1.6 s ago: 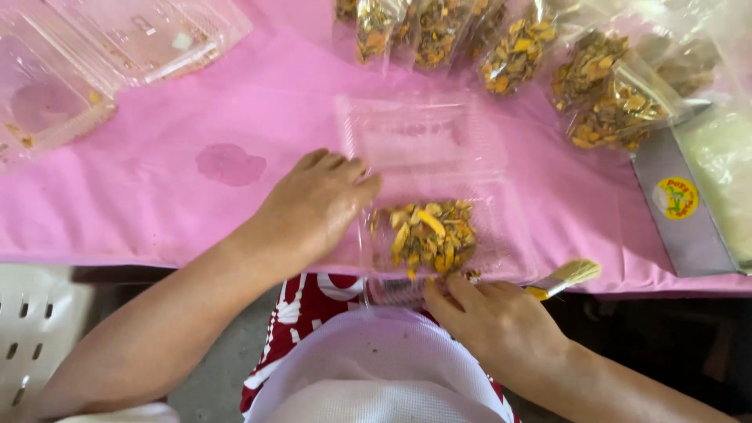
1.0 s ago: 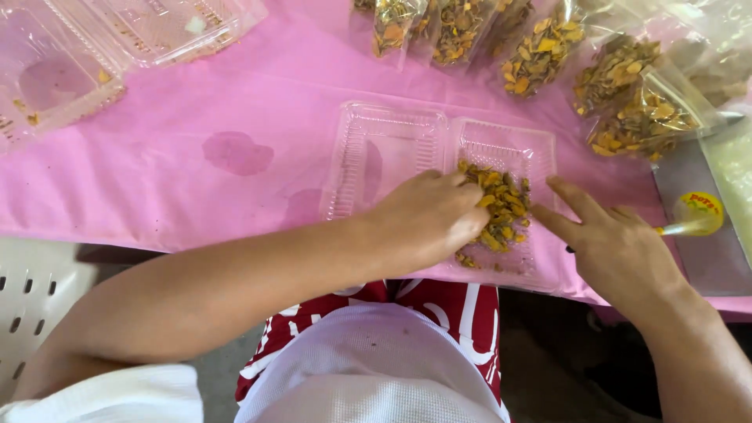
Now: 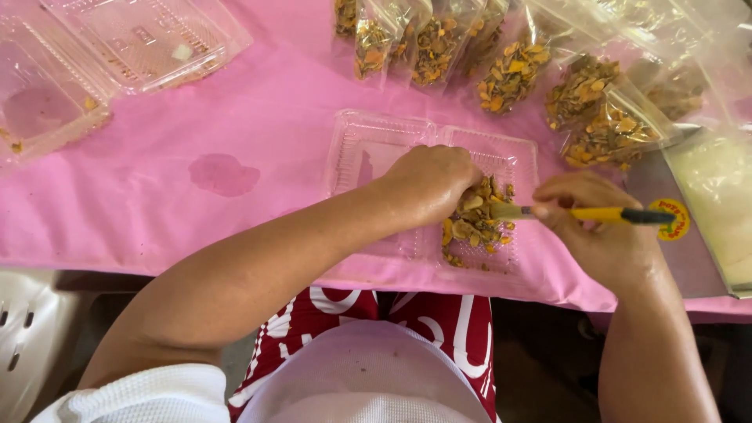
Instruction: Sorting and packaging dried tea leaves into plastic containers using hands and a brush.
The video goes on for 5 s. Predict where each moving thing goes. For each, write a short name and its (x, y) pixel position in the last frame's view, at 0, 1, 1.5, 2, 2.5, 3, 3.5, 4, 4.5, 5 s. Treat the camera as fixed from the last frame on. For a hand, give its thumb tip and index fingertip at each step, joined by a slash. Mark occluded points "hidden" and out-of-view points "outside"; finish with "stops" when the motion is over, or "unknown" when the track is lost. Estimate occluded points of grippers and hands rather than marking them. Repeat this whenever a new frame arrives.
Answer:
yellow-handled brush: (582, 214) (615, 257) (605, 266) (637, 279) (591, 253) (500, 230) (551, 226) (627, 277) (552, 234) (521, 211)
brownish dried slice: hidden hidden hidden (496, 176) (465, 191) (399, 183) (349, 177) stops
left hand: (466, 198)/(453, 210) (478, 213)/(452, 222) (473, 187)/(484, 187) (485, 181)/(499, 172) (446, 189)/(456, 188) (394, 191)/(400, 165) (484, 207)/(495, 202) (473, 196)/(459, 201) (369, 147)/(366, 162) (435, 159)/(437, 158)
right hand: (539, 206)/(540, 201) (561, 235)/(564, 225) (572, 243)/(572, 226) (611, 257)/(598, 228) (548, 213)/(535, 215) (478, 227)/(482, 221) (515, 207)/(509, 199) (595, 232)/(589, 224) (517, 209)/(515, 200) (485, 194)/(481, 188)

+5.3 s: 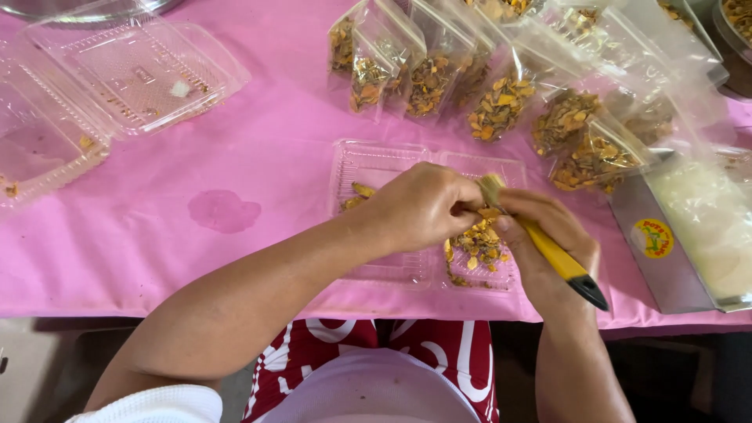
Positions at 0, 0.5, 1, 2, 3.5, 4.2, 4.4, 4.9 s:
yellow-handled brush: (544, 244) (571, 323) (564, 302) (613, 338) (473, 269) (540, 271) (574, 272) (563, 332)
round orange dried slice: (489, 213) (452, 253) (435, 250) (358, 226) stops
long yellow dried slice: hidden hidden hidden hidden hidden (487, 263) (463, 256) (413, 239)
left hand: (473, 219)/(479, 221) (448, 264)/(445, 270) (421, 253)/(427, 252) (439, 276)/(450, 279) (372, 237)/(375, 217) (468, 260)/(470, 247) (470, 254)/(467, 253) (455, 260)/(460, 253)
right hand: (497, 215)/(504, 204) (526, 289)/(516, 275) (521, 285)/(507, 276) (573, 292)/(577, 283) (451, 270)/(448, 246) (491, 257)/(483, 251) (535, 247)/(533, 233) (524, 292)/(514, 283)

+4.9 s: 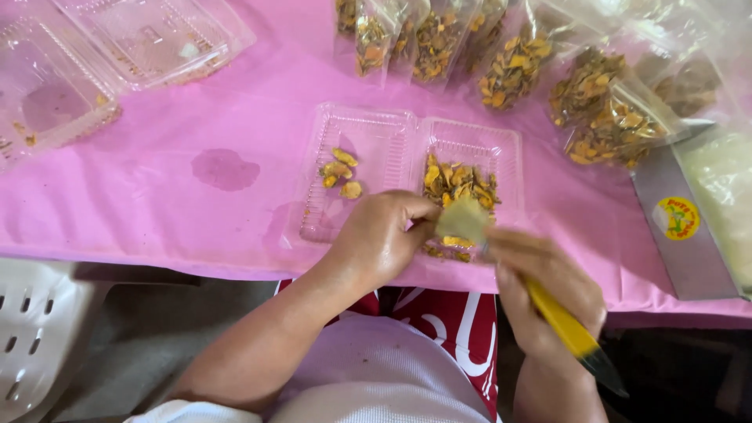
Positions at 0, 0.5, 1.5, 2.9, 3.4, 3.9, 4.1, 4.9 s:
yellow-handled brush: (543, 303) (467, 240) (481, 228) (515, 230) (579, 286) (484, 233) (477, 228) (517, 234)
long yellow dried slice: (397, 203) (359, 189) (349, 188) (349, 188) (349, 188) hidden hidden hidden
left hand: (445, 229)/(451, 223) (352, 203)/(344, 202) (434, 229)/(440, 235) (455, 218)/(462, 216) (445, 215)/(442, 228) (345, 185)/(337, 187) (362, 189)/(360, 191) (463, 220)/(465, 216)
right hand: (507, 261)/(498, 252) (465, 244)/(455, 239) (491, 226)/(467, 216) (486, 216)/(490, 207) (534, 255)/(518, 238) (477, 233)/(469, 225) (479, 225)/(471, 223) (487, 223)/(479, 215)

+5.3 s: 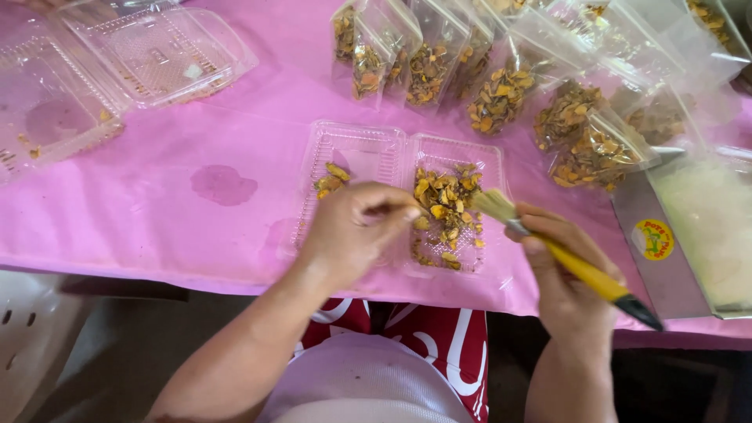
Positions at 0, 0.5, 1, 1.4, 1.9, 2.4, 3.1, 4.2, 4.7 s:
yellow-handled brush: (566, 258) (562, 272) (573, 295) (570, 274) (582, 265) (625, 286) (619, 306) (583, 270) (576, 286)
left hand: (413, 216)/(419, 209) (433, 245)/(432, 252) (431, 239)/(445, 246) (466, 233)/(467, 228) (458, 218)/(456, 204) (461, 221)/(459, 210) (455, 225)/(461, 213) (441, 223)/(463, 186) (375, 200)/(390, 182)
right hand: (527, 244)/(521, 226) (524, 246)/(529, 234) (537, 266)/(541, 254) (545, 266)/(527, 242) (554, 241)/(533, 240) (594, 263)/(567, 251) (562, 265)/(549, 252) (557, 241)/(548, 234) (541, 255)/(537, 244)

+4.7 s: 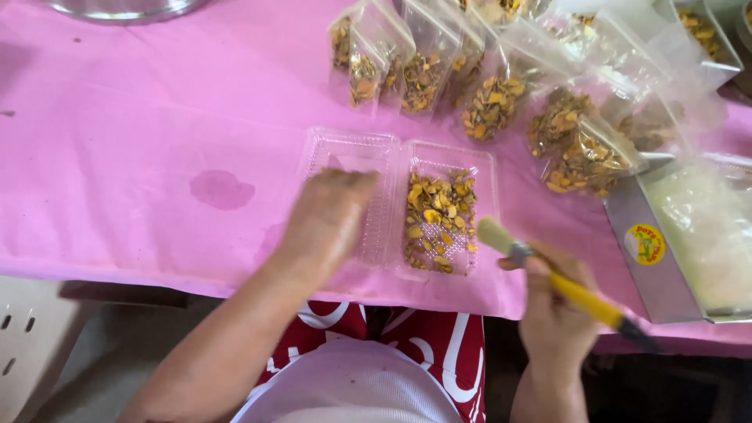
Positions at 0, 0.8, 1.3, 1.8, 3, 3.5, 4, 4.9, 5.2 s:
yellow-handled brush: (566, 287) (537, 301) (555, 304) (617, 283) (601, 299) (599, 299) (592, 286) (628, 296) (630, 305)
left hand: (369, 201)/(384, 184) (456, 240)/(441, 245) (449, 232)/(456, 228) (456, 238)/(455, 240) (451, 219)/(445, 225) (437, 199)/(438, 220) (466, 217)/(471, 208) (398, 207)/(385, 217) (437, 207)/(450, 216)
right hand: (532, 256)/(528, 245) (509, 270)/(507, 258) (528, 267)/(523, 255) (590, 253)/(575, 242) (563, 267)/(555, 262) (562, 266)/(552, 261) (554, 252)/(547, 244) (591, 256)/(577, 257) (590, 264)/(580, 265)

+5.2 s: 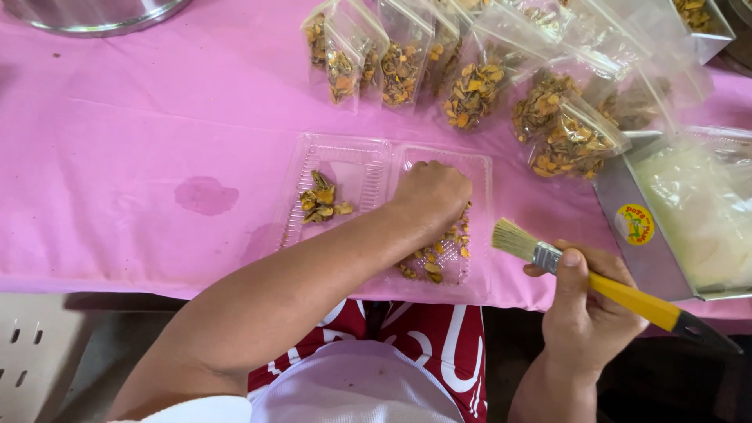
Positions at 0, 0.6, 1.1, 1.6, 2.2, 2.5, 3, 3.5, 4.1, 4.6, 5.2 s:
yellow-handled brush: (611, 289) (548, 282) (558, 283) (538, 256) (597, 284) (577, 284) (580, 302) (553, 280) (516, 249) (518, 288) (575, 280)
left hand: (422, 201)/(435, 209) (420, 186)/(436, 199) (418, 197)/(448, 183) (405, 217)/(435, 180) (315, 205)/(320, 195) (381, 208)/(371, 218) (411, 209)/(411, 208) (404, 188)/(415, 194) (411, 210)/(429, 196) (413, 215)/(431, 214) (328, 192)/(336, 210)
right hand: (570, 250)/(561, 251) (515, 255)/(509, 251) (518, 256)/(512, 241) (507, 236)/(500, 228) (557, 248)/(546, 248) (539, 253)/(531, 254) (542, 270)/(532, 265) (507, 253)/(506, 237) (486, 235)/(488, 217) (477, 257)/(477, 234) (540, 244)/(541, 236)

